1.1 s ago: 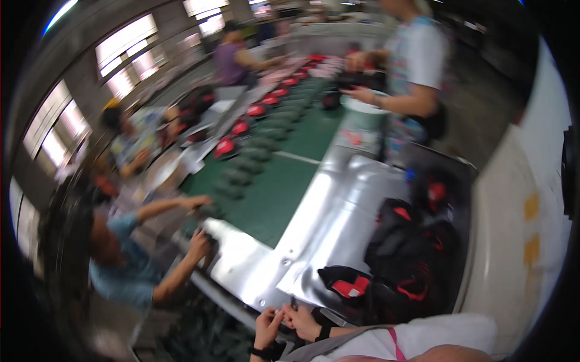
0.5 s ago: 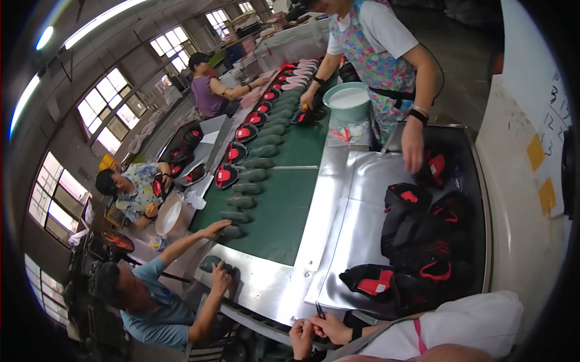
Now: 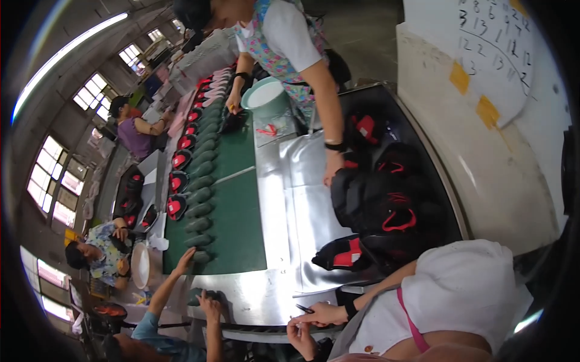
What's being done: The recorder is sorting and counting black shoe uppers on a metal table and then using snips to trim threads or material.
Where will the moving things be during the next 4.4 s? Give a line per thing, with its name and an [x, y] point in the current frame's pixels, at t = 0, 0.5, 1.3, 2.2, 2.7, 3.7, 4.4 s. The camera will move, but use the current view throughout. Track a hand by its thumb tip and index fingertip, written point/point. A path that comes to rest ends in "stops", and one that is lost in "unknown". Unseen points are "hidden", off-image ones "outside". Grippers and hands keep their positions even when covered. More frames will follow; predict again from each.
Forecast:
black thread snips: [305, 310] [312, 323] [312, 341] [300, 322] hidden hidden hidden
black shoe upper with red lining and white label: [343, 255] [343, 255] [343, 255] [343, 255] [343, 255] [339, 259] [291, 246]
pile of black shoe uppers: [382, 208] [382, 208] [382, 208] [382, 208] [382, 208] [381, 209] [334, 218]
small thin white stick: hidden hidden outside [296, 342] [316, 348] hidden hidden
left hand: [307, 326]/[305, 323] [322, 332]/[320, 330] [330, 349]/[329, 348] [302, 339]/[304, 339] [322, 353]/[327, 352] [344, 274]/[324, 258] [304, 258]/[288, 247]
right hand: [298, 319]/[310, 324] [308, 328]/[314, 336] [323, 354]/[319, 351] [302, 333]/[306, 333] [317, 351]/[321, 347] [405, 209]/[419, 190] [340, 202]/[350, 190]

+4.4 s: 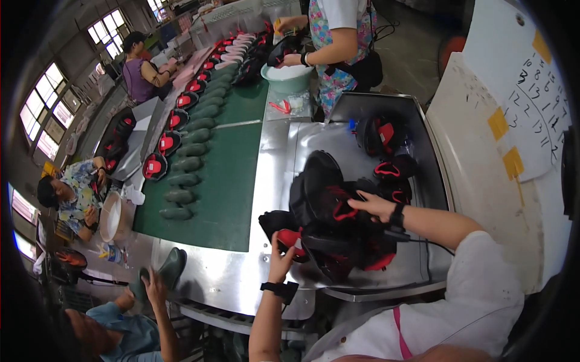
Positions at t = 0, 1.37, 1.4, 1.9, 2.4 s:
black thread snips: hidden [346, 332] [345, 336] [371, 355] outside
black shoe upper with red lining and white label: [284, 233] [277, 246] stops
pile of black shoe uppers: [337, 215] [343, 229] stops
right hand: [350, 201]/[358, 191] [338, 340]/[335, 337] [338, 345]/[335, 342] outside/[359, 361] outside

